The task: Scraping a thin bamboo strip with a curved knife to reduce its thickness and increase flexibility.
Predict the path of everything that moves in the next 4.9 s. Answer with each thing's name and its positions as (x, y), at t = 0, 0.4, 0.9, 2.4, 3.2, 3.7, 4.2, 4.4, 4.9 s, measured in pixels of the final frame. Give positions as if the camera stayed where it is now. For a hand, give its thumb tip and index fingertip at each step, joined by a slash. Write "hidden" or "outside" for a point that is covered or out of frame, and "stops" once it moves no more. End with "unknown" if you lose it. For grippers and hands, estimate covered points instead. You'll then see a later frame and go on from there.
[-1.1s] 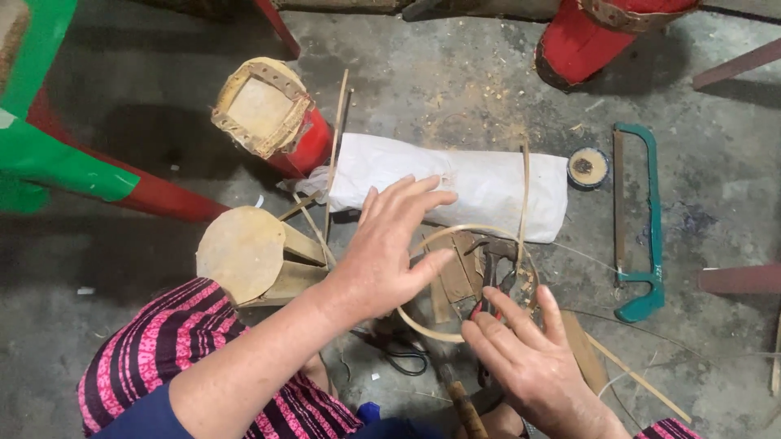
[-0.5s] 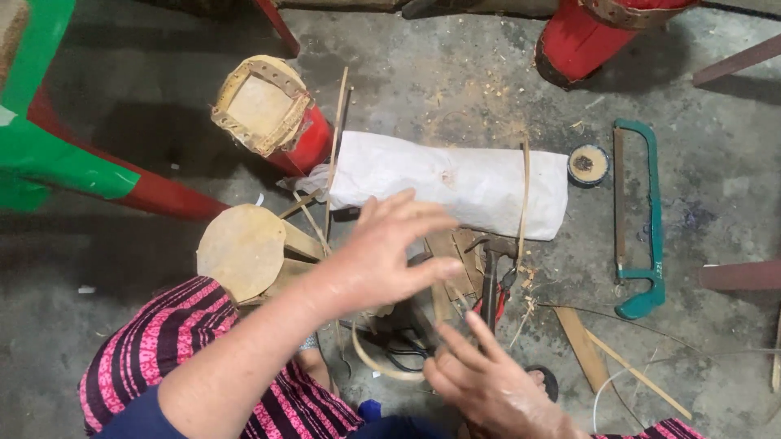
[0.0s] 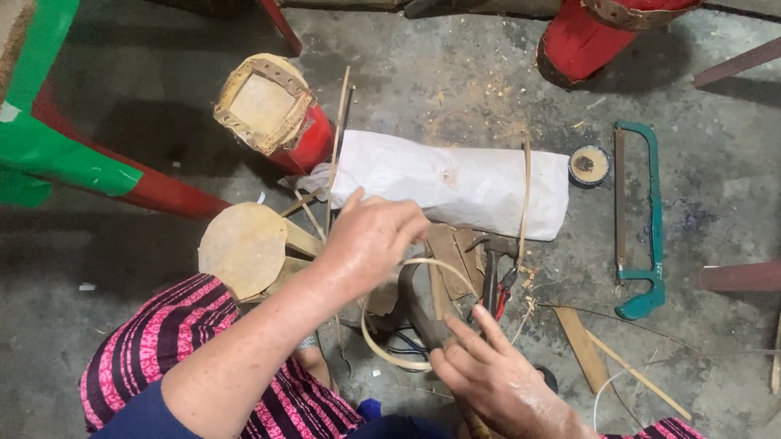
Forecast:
thin bamboo strip: (412, 261) (559, 189) (640, 153) (449, 229) (470, 299) (473, 315) (459, 291) (479, 293) (519, 268)
left hand: (426, 218)/(424, 246) (373, 181)/(368, 205) (419, 311)/(397, 334) (441, 250)/(455, 236) (450, 319)/(475, 316) (445, 333)/(471, 333) (449, 308)/(473, 304) (456, 308)/(477, 306) (448, 279)/(474, 266)
right hand: (459, 373)/(437, 355) (528, 310)/(515, 295) (603, 253)/(593, 250) (408, 409)/(376, 413) (672, 245)/(686, 217) (662, 241)/(634, 241) (620, 243)/(582, 272) (591, 252)/(562, 232) (642, 263)/(628, 252)

